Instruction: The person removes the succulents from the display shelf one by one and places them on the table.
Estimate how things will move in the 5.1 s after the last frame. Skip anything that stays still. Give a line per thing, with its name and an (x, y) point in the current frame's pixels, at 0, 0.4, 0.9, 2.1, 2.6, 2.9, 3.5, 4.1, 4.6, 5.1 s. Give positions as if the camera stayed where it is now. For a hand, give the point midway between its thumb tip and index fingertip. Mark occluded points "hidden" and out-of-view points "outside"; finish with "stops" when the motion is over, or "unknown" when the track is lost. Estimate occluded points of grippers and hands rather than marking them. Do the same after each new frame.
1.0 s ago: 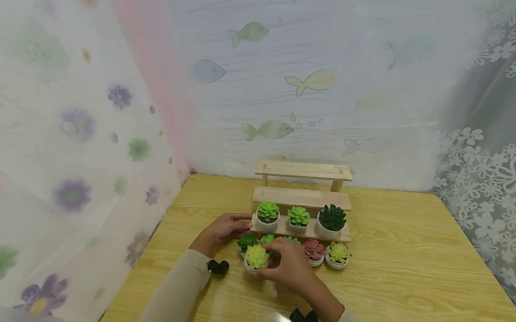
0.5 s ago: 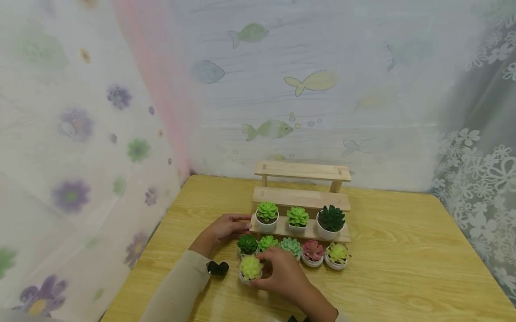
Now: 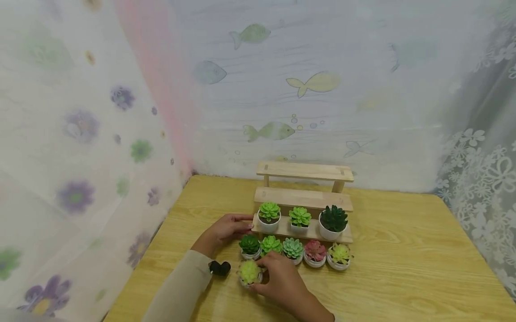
right hand: (249, 278) (255, 278) (252, 275) (296, 227) (328, 212) (329, 215) (328, 220) (329, 220) (331, 218) (326, 219)

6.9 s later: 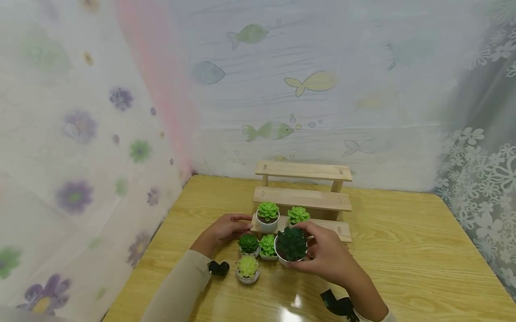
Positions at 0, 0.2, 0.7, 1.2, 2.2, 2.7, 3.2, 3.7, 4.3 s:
dark green succulent in large white pot: (291, 246) (285, 251) (276, 262) (274, 272) stops
right hand: (285, 246) (280, 251) (271, 262) (270, 274) (272, 270) (272, 267) (275, 268) (290, 250) (305, 220)

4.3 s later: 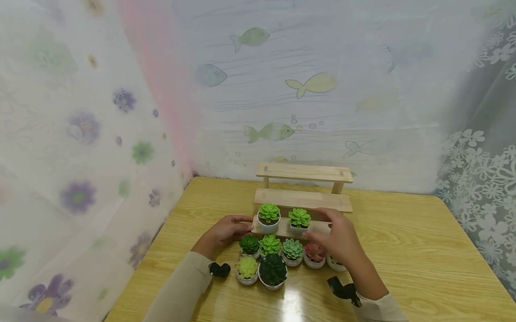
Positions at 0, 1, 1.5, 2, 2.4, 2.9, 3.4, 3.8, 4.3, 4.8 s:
green succulent in square white pot: (299, 221) (300, 221) (300, 220) (300, 220) (303, 224) (305, 233) (306, 247) (308, 259) (304, 270) (301, 274)
right hand: (306, 221) (298, 222) (298, 221) (299, 220) (301, 223) (302, 232) (305, 248) (306, 260) (304, 273) (299, 278)

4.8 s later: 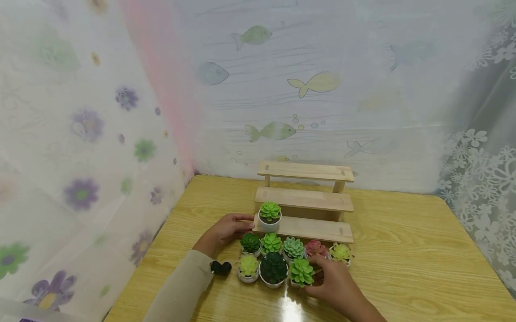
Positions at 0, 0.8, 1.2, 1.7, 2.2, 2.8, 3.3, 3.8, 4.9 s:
right hand: (299, 277) (299, 279) (299, 279) (301, 279) (302, 271) (293, 259) (282, 230) (269, 221) (269, 218)

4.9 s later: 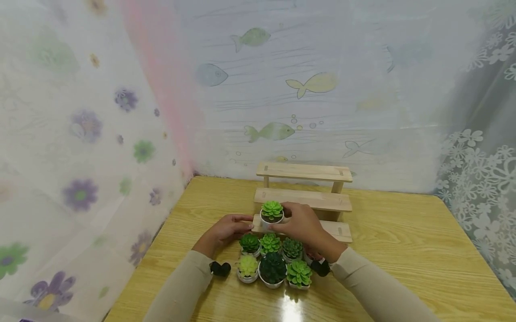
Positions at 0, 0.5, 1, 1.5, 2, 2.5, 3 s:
green succulent in round white pot: (272, 215) (286, 216) (304, 225) (318, 240) (329, 254) (331, 271) (330, 275)
right hand: (268, 218) (283, 218) (302, 225) (317, 239) (329, 255) (333, 274) (332, 276)

